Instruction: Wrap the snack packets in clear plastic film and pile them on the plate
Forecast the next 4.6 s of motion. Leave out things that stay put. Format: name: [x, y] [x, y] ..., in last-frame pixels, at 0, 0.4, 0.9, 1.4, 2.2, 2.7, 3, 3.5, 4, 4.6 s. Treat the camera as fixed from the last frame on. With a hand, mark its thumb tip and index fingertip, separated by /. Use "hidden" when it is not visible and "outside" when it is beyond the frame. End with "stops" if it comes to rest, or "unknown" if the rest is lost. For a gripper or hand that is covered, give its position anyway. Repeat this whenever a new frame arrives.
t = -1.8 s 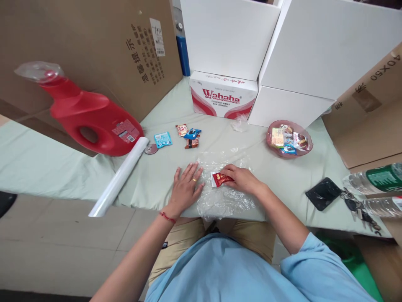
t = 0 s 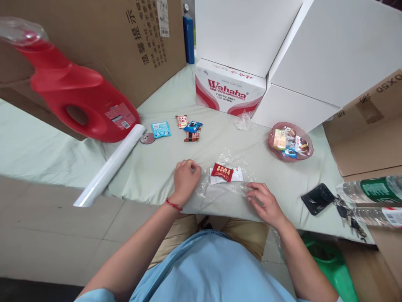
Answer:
white snack packet: [229, 175] [229, 175] [218, 175] [216, 177] [222, 176] [222, 176] [216, 176] [215, 175] [226, 174] [223, 178]
clear plastic film sheet: [225, 176] [223, 174] [217, 171] [217, 169] [216, 165] [213, 165] [213, 166] [213, 166] [218, 165] [214, 168]
left hand: [196, 166]/[196, 169] [193, 179]/[209, 173] [198, 195]/[201, 187] [198, 189]/[200, 181] [194, 180]/[195, 183] [190, 179]/[191, 181] [196, 173]/[195, 178] [184, 176]/[185, 174] [214, 183]/[223, 174] [212, 183]/[221, 174]
right hand: [250, 197]/[245, 197] [241, 170]/[243, 183] [223, 179]/[218, 170] [228, 183]/[225, 165] [230, 167]/[226, 164] [229, 161]/[222, 163] [222, 166]/[217, 168] [220, 169]/[215, 170] [225, 152]/[221, 150] [219, 168]/[214, 169]

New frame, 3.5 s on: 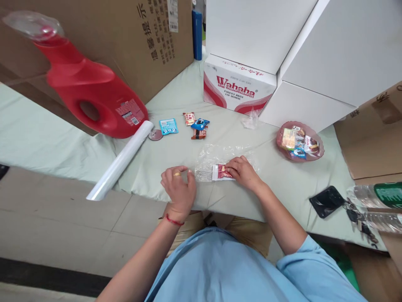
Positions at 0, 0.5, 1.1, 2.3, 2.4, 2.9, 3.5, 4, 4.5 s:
white snack packet: [223, 174] [234, 173] [231, 177] [238, 172] [237, 171] [234, 174] [222, 168] [230, 170] [229, 186]
clear plastic film sheet: [220, 164] [225, 162] [220, 166] [237, 171] [237, 171] [238, 175] [221, 168] [230, 170] [229, 186]
left hand: [192, 173]/[193, 171] [221, 181]/[230, 172] [219, 181]/[228, 173] [230, 181]/[232, 173] [230, 186]/[233, 173] [231, 189]/[237, 172] [229, 196]/[235, 190] [204, 198]/[211, 202] [222, 183]/[221, 176]
right hand: [228, 168]/[222, 168] [233, 151]/[228, 148] [227, 167]/[221, 167] [234, 188]/[226, 185] [243, 181]/[239, 178] [255, 173]/[254, 174] [226, 166]/[224, 165] [216, 172]/[221, 168] [241, 180]/[236, 176]

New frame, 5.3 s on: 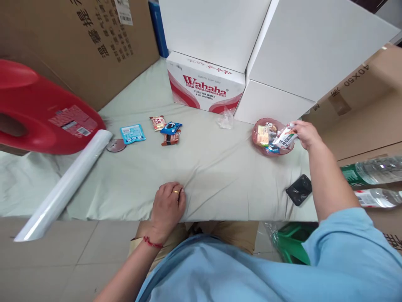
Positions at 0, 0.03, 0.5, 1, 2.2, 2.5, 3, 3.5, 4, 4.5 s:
white snack packet: [253, 148] [255, 147] [271, 132] [275, 137] stops
clear plastic film sheet: [253, 148] [255, 147] [271, 132] [275, 137] stops
clear plastic film sheet: [225, 120] [225, 120] [225, 120] [226, 122] [218, 179] [209, 196] [205, 188] [208, 189] [204, 186] [215, 177]
left hand: [182, 190]/[184, 189] [182, 190]/[184, 189] [181, 190]/[184, 188] [181, 191]/[184, 190] [187, 196]/[192, 197] [159, 211]/[163, 213] [144, 186]/[150, 182] [187, 188]/[180, 177] [156, 184]/[165, 182] [194, 182]/[192, 166]

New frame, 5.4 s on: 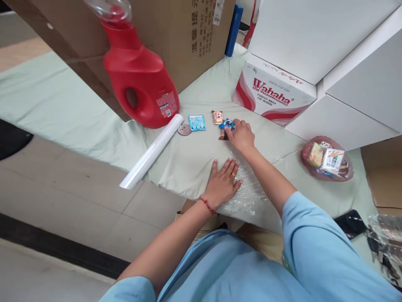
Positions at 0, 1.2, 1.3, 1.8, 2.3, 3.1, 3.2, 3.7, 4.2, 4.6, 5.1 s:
dark blue snack packet: [227, 124] [247, 126] [254, 121] [265, 182] [259, 177] [254, 180] stops
red and cream snack packet: [217, 117] [217, 117] [217, 117] [217, 117] [217, 117] [215, 116] [214, 116] [222, 134] [225, 128] [281, 167] [266, 181]
brown snack packet: [225, 135] [244, 134] [249, 137] stops
left hand: [242, 181]/[240, 165] [241, 180]/[239, 164] [241, 181]/[237, 164] [242, 181]/[236, 163] stops
right hand: [225, 127]/[231, 123] [245, 127]/[247, 124] [252, 122]/[252, 120] [265, 176]/[258, 176] [255, 182]/[252, 171] [212, 123]/[214, 112] [212, 123]/[213, 116] [265, 144]/[261, 146] [227, 131]/[222, 125] [280, 167]/[273, 163] [260, 184]/[255, 173]

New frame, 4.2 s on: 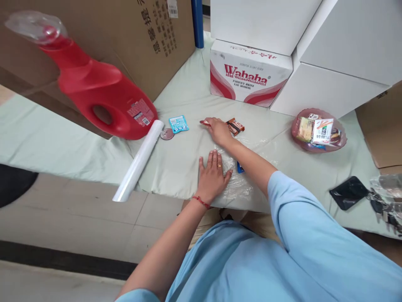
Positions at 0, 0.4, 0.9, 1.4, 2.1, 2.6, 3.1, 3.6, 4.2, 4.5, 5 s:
dark blue snack packet: [241, 168] [241, 168] [241, 168] [248, 173] [256, 157] [238, 158] [237, 159] [239, 163] [240, 162] [245, 168] [245, 168]
red and cream snack packet: [205, 122] [264, 150] [254, 167] [255, 172] [264, 159] [246, 160] [240, 158] [241, 161] [244, 161] stops
left hand: [230, 170]/[220, 154] [230, 170]/[221, 154] [230, 170]/[222, 154] [230, 170]/[222, 154] [230, 170]/[221, 153] [231, 170]/[221, 153] [230, 170]/[221, 152] [230, 169]/[220, 153] [229, 169]/[222, 153] [219, 164]/[216, 154] [215, 195]/[220, 182]
right hand: [209, 125]/[203, 120] [263, 150]/[258, 147] [250, 170]/[244, 161] [253, 178]/[245, 164] [258, 164]/[253, 151] [244, 169]/[239, 152] [237, 163]/[236, 151] [240, 168]/[239, 154] [239, 167]/[241, 151] [259, 184]/[259, 167] [263, 195]/[260, 191]

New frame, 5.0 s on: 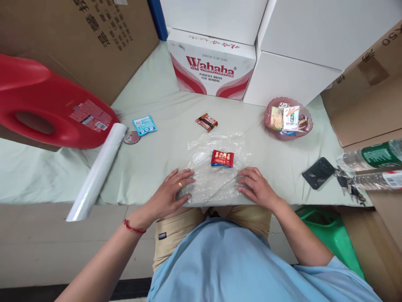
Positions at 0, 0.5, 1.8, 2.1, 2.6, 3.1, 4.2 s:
clear plastic film sheet: [217, 169] [217, 162] [218, 150] [221, 152] [221, 156] [219, 156] [226, 160]
dark blue snack packet: [221, 164] [221, 164] [227, 164] [228, 164] [222, 163] hidden [230, 161]
left hand: [190, 196]/[196, 182] [190, 177]/[190, 179] [220, 162]/[226, 155] [221, 163]/[226, 156] [214, 166]/[224, 160] [189, 145]/[185, 140] [225, 177]/[230, 160]
right hand: [239, 188]/[237, 184] [244, 182]/[242, 184] [220, 142]/[220, 130] [220, 139]/[219, 137] [222, 159]/[217, 160] [217, 163]/[214, 164] [240, 168]/[240, 165]

